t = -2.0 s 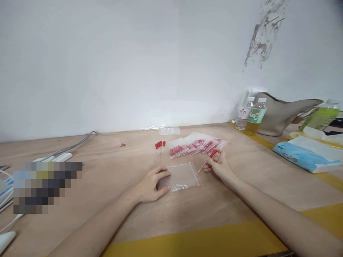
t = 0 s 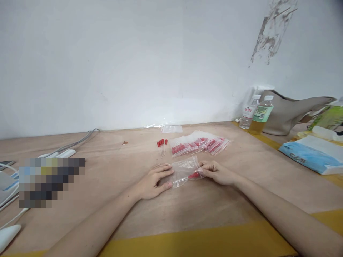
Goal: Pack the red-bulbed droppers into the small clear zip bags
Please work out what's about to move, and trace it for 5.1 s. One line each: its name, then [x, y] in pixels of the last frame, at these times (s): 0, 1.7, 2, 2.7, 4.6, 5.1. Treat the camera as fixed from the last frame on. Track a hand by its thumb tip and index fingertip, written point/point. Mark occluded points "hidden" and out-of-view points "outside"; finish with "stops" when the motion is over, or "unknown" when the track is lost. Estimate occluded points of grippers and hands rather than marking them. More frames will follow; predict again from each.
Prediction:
small clear zip bag: [186, 172] [177, 175] [184, 172] [186, 172] [177, 174] [187, 173]
red-bulbed dropper: [166, 146] [164, 146] [173, 148] [203, 159] hidden [186, 177]
red-bulbed dropper: [163, 146] [163, 146] [163, 146] [163, 146] hidden [212, 152]
right hand: [200, 172]/[200, 179] [161, 142]/[165, 138] unknown

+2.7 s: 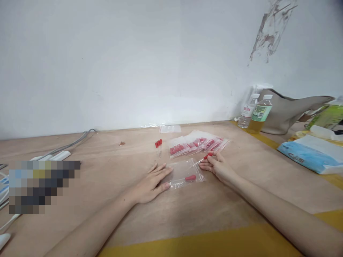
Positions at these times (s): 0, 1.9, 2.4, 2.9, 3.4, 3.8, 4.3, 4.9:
small clear zip bag: [185, 174] [176, 176] [185, 175] [184, 174] [183, 175] [186, 176] [178, 179] [186, 175]
red-bulbed dropper: [202, 160] hidden [185, 179] stops
red-bulbed dropper: [161, 147] hidden [211, 153] [196, 165] [186, 175] stops
red-bulbed dropper: [159, 148] [159, 148] [159, 148] [159, 148] [159, 148] [159, 148] [182, 153] [207, 158]
left hand: [169, 185]/[174, 169] [170, 188]/[176, 176] [169, 187]/[176, 177] [170, 187]/[176, 171] [171, 187]/[177, 172] stops

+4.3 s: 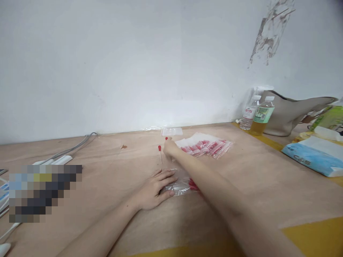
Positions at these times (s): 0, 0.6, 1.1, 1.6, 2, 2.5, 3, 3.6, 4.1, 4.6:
small clear zip bag: [182, 183] [190, 178] [188, 178] [188, 176] [189, 178] [181, 180] [187, 175] [187, 175] [187, 175] [190, 184]
red-bulbed dropper: [186, 156] [211, 161] [198, 170] [186, 173] [186, 175] hidden hidden hidden hidden hidden
red-bulbed dropper: [161, 153] [161, 153] [161, 153] [161, 153] [161, 153] [159, 155] [212, 150] [199, 166] [185, 170] [186, 176]

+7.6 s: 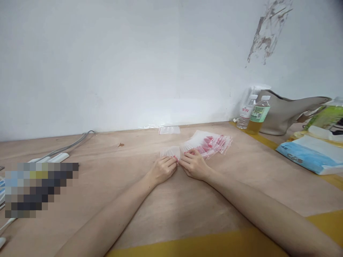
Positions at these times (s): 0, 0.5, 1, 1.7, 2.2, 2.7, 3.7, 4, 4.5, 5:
clear zip bag of red droppers: [189, 147] [189, 147] [189, 147] [189, 147] [189, 147] [190, 150] [170, 153] stops
small clear zip bag: [170, 155] [172, 155] [170, 155] [170, 156] [171, 156] [168, 156] [127, 160] stops
left hand: [176, 164]/[178, 165] [171, 163]/[174, 163] [175, 164]/[177, 164] [168, 164]/[169, 165] [164, 168]/[160, 165] [173, 165]/[174, 156] [170, 164]/[174, 161] [163, 163]/[165, 163] [164, 163]/[164, 165] [168, 164]/[170, 163]
right hand: [182, 162]/[182, 164] [183, 160]/[181, 162] [180, 161]/[178, 161] [183, 159]/[182, 161] [181, 161]/[185, 161] [194, 161]/[190, 153] [182, 159]/[182, 161] [183, 158]/[185, 161] [182, 158]/[183, 160] [172, 161]/[171, 163]

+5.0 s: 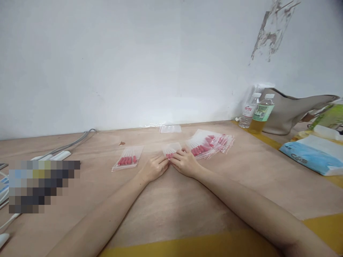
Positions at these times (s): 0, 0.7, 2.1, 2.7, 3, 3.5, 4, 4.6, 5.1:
clear zip bag of red droppers: [172, 151] [173, 153] [135, 155] [133, 156] stops
clear zip bag of red droppers: [198, 146] [198, 146] [178, 153] [178, 151] [176, 151] [175, 149] [175, 150] [175, 153] [175, 155]
left hand: [169, 163]/[171, 163] [165, 163]/[164, 164] [137, 169]/[142, 157] [174, 165]/[180, 159] [176, 165]/[181, 156] [181, 160]/[182, 161] [180, 160]/[180, 162] [164, 163]/[166, 163] [164, 161]/[162, 158]
right hand: [172, 160]/[172, 162] [186, 156]/[189, 159] [189, 162]/[182, 155] [191, 159]/[186, 160] [188, 159]/[186, 159] stops

